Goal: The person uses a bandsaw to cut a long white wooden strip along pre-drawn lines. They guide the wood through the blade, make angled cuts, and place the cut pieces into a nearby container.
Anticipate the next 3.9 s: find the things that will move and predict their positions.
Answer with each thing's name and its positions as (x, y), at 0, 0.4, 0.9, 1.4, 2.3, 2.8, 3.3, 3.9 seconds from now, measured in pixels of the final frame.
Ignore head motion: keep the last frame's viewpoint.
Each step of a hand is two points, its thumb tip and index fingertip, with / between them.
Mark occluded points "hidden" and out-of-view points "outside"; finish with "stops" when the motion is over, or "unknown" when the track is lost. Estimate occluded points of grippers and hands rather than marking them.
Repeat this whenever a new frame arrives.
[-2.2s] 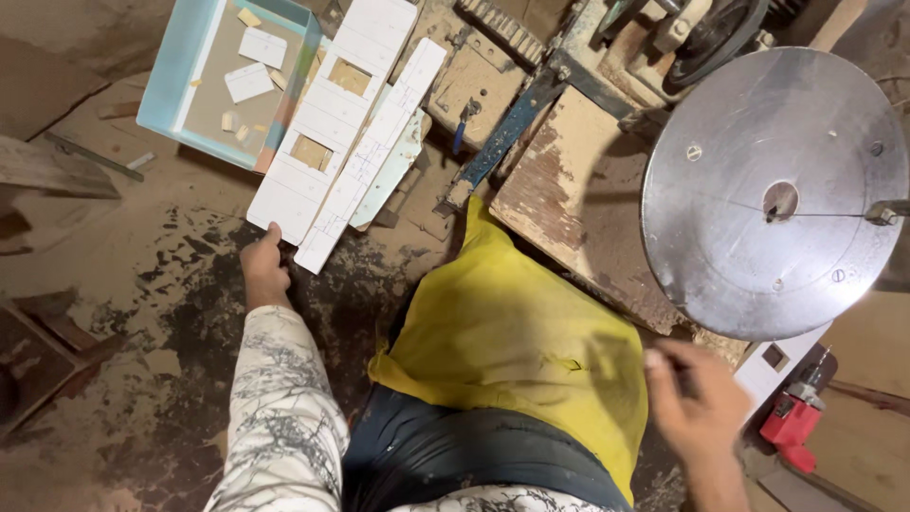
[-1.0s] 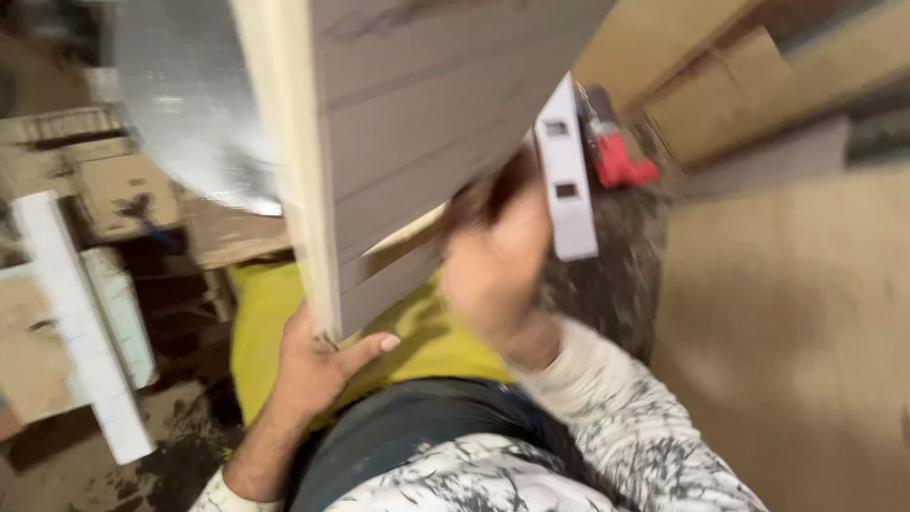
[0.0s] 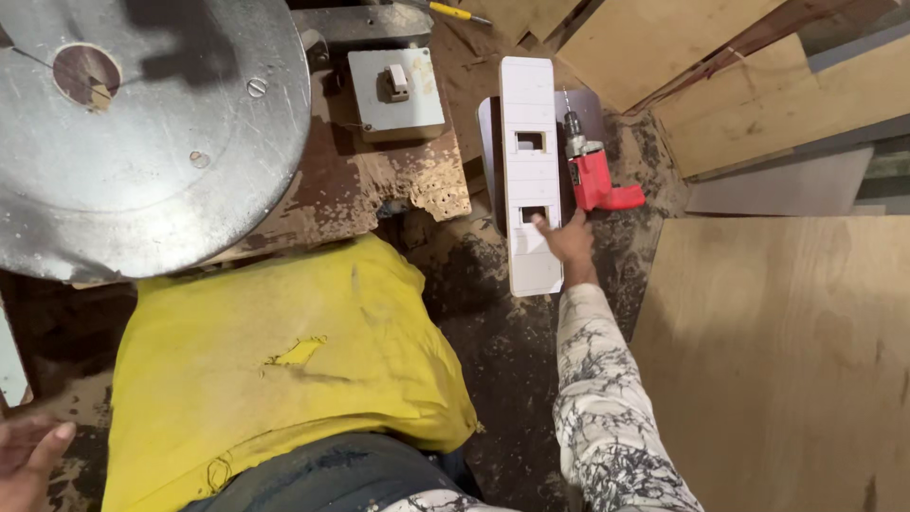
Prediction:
white board with two square holes: (532, 176) (541, 174) (526, 162) (500, 155) (527, 190) stops
left hand: (87, 391)/(51, 402) (102, 376)/(62, 386) (8, 428)/outside outside outside outside outside outside
right hand: (529, 216)/(585, 200) (512, 250)/(573, 213) (461, 249)/(541, 201) (402, 250)/(422, 226) (387, 263)/(394, 241) (368, 262)/(375, 239) (313, 288)/(318, 254) (317, 284)/(326, 251)

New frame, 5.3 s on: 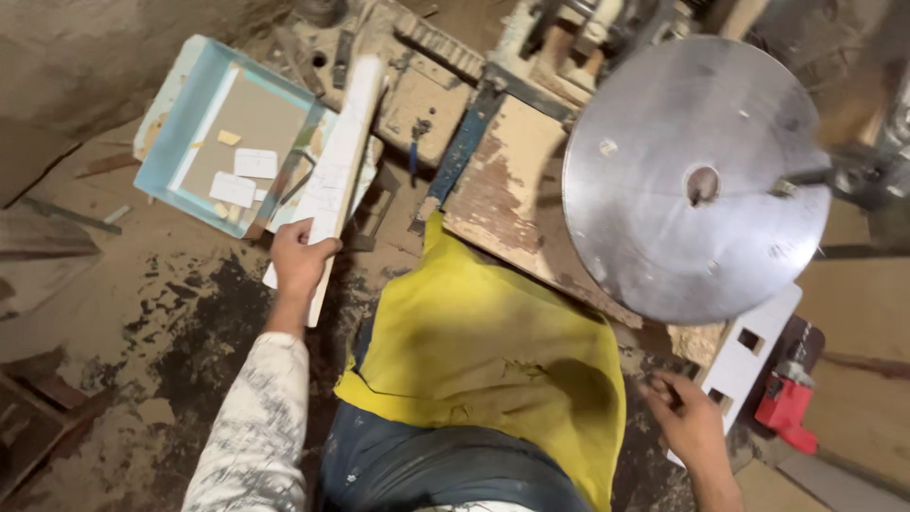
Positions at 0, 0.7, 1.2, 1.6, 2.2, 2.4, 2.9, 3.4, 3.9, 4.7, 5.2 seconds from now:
long white marked wooden strip: (331, 174) (551, 211) (560, 218) (548, 224) (540, 235) (532, 260) (551, 317) (544, 313) (562, 305) (516, 202) (558, 162)
left hand: (336, 244)/(314, 223) (493, 226)/(529, 178) (665, 282)/(703, 229) (646, 276)/(688, 227) (648, 277)/(680, 223) (640, 284)/(672, 231) (589, 343)/(616, 266) (587, 322)/(610, 262) (608, 330)/(627, 259) (568, 210)/(573, 180) (636, 244)/(669, 197)
right hand: (646, 394)/(659, 376) (721, 308)/(763, 277) (773, 296)/(799, 278) (718, 280)/(762, 259) (791, 288)/(818, 273) (703, 276)/(765, 251) (666, 274)/(741, 232) (656, 253)/(727, 205) (664, 236)/(731, 185) (699, 262)/(751, 230) (702, 278)/(747, 259)

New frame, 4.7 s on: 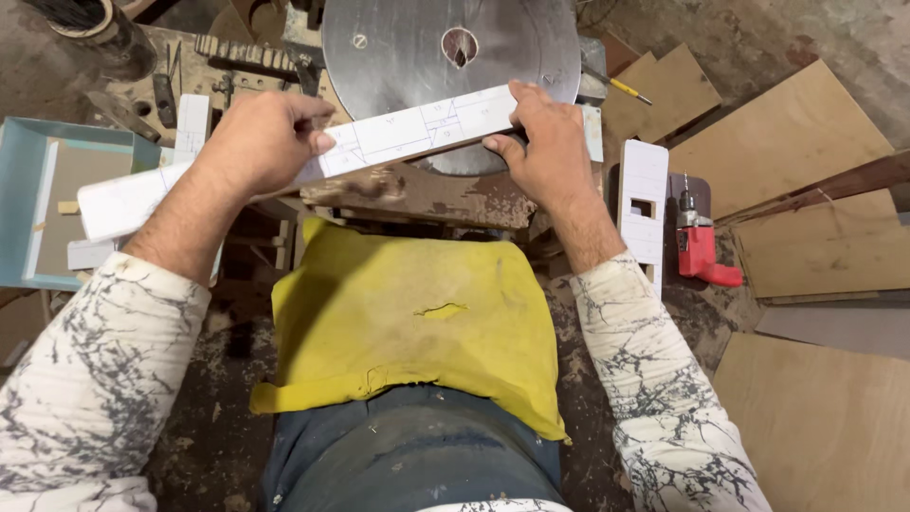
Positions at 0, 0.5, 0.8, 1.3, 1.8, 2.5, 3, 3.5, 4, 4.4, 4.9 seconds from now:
long white marked wooden strip: (306, 158) (316, 99) (314, 89) (316, 79) (334, 75) (339, 74) (317, 119) (310, 84) stops
left hand: (334, 141)/(333, 113) (418, 146)/(417, 90) (425, 138)/(422, 86) (435, 130)/(430, 68) (453, 128)/(446, 65) (456, 129)/(447, 64) (435, 149)/(426, 91) (423, 128)/(430, 68) stops
right hand: (489, 140)/(514, 90) (496, 153)/(519, 116) (491, 147)/(507, 100) (500, 128)/(513, 76) (518, 123)/(531, 73) (517, 118)/(527, 70) (502, 132)/(512, 80) (496, 122)/(508, 73) stops

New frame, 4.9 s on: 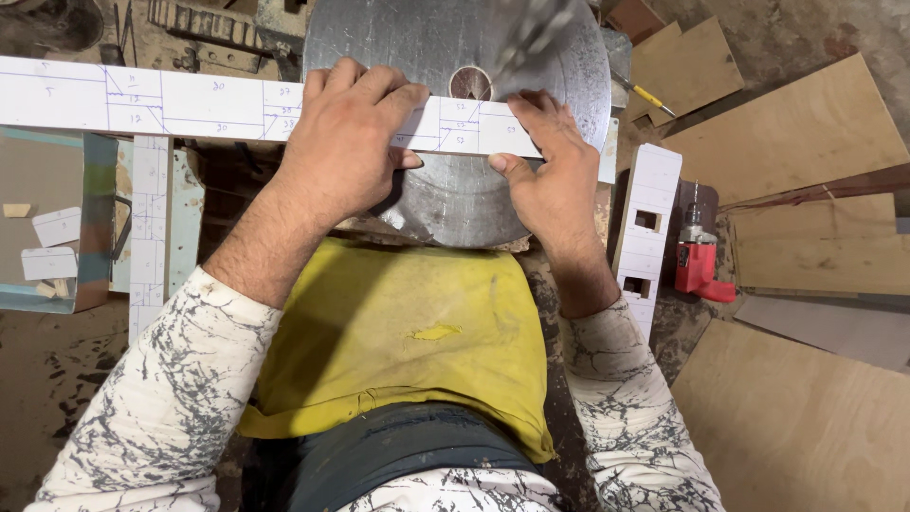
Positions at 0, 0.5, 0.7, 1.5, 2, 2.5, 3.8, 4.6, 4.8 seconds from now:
long white marked wooden strip: (273, 111) (273, 102) (273, 104) (271, 114) (270, 117) (304, 178) (328, 192) stops
left hand: (406, 157)/(418, 92) (412, 162)/(421, 89) (411, 160)/(418, 89) (414, 159)/(419, 86) (410, 157)/(418, 87) (422, 177)/(418, 104) (437, 176)/(425, 107) stops
right hand: (494, 153)/(511, 102) (495, 153)/(509, 105) (493, 151)/(509, 102) (497, 147)/(506, 97) (497, 144)/(508, 90) (507, 134)/(508, 81) (510, 126)/(506, 81) (509, 118)/(509, 77) (501, 126)/(511, 82)

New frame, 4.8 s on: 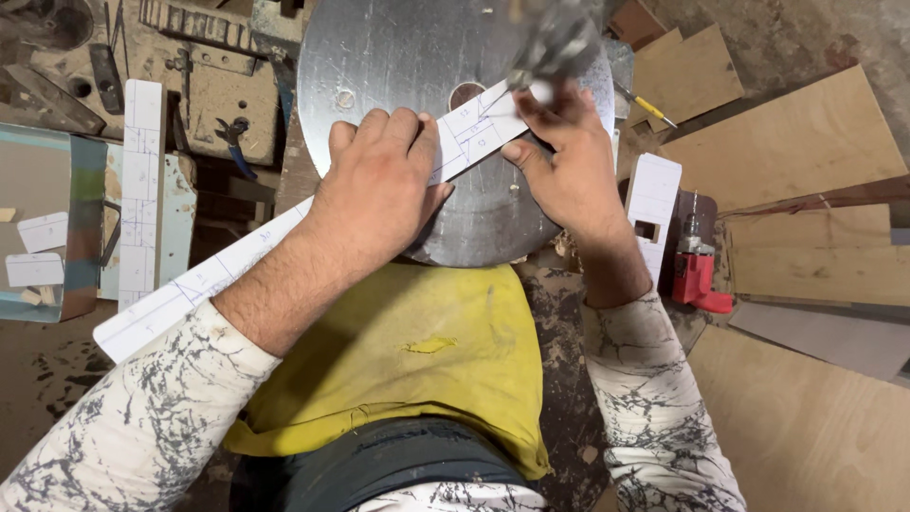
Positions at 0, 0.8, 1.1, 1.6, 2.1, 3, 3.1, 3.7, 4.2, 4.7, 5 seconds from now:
long white marked wooden strip: (336, 213) (360, 221) (387, 238) (439, 248) (459, 248) (462, 235) (463, 237) (462, 239) (463, 237) stops
left hand: (443, 192)/(429, 125) (442, 196)/(428, 136) (453, 214)/(428, 150) (487, 205)/(439, 148) (494, 210)/(448, 138) (492, 201)/(448, 144) (493, 200)/(450, 145) (493, 198)/(452, 145) (492, 197)/(452, 142) (494, 194)/(445, 130) (494, 193)/(443, 127)
right hand: (505, 146)/(515, 101) (489, 133)/(507, 98) (490, 131)/(499, 94) (493, 110)/(490, 78) (500, 104)/(491, 51) (495, 90)/(480, 41) (494, 91)/(477, 38) (491, 87)/(477, 40) (487, 83)/(472, 29) (495, 92)/(459, 28) (498, 93)/(463, 41)

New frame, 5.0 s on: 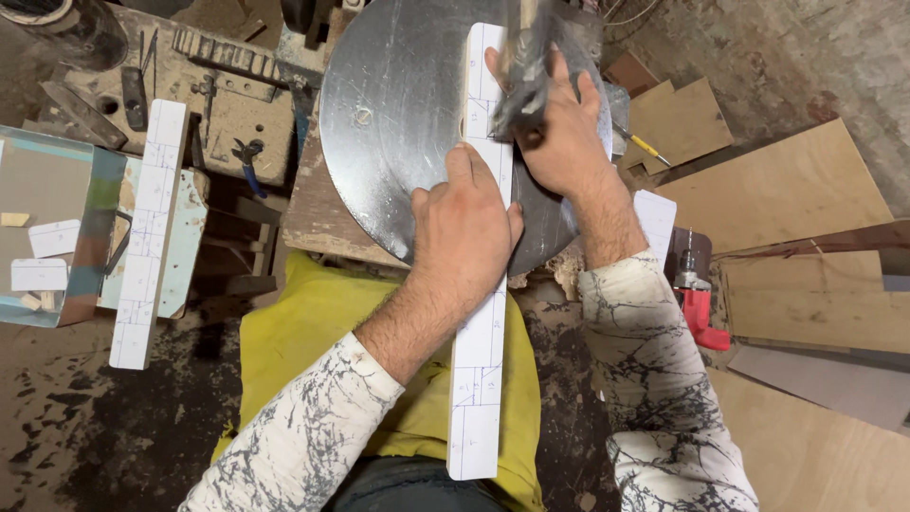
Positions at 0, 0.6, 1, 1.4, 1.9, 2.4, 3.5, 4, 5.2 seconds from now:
long white marked wooden strip: (482, 250) (482, 253) (478, 249) (469, 272) (353, 227) (322, 199) (328, 322) (350, 247) (567, 188)
left hand: (512, 216)/(468, 153) (512, 217)/(468, 153) (509, 213)/(467, 157) (500, 234)/(461, 176) (423, 211)/(439, 144) (398, 205)/(441, 138) (403, 321)/(393, 256) (349, 191)/(329, 183) (461, 220)/(454, 160)
right hand: (518, 125)/(489, 78) (512, 119)/(496, 62) (507, 114)/(497, 59) (506, 131)/(495, 87) (508, 165)/(520, 119) (517, 191)/(527, 147) (503, 278)/(502, 240) (374, 355)/(429, 272) (508, 212)/(533, 161)

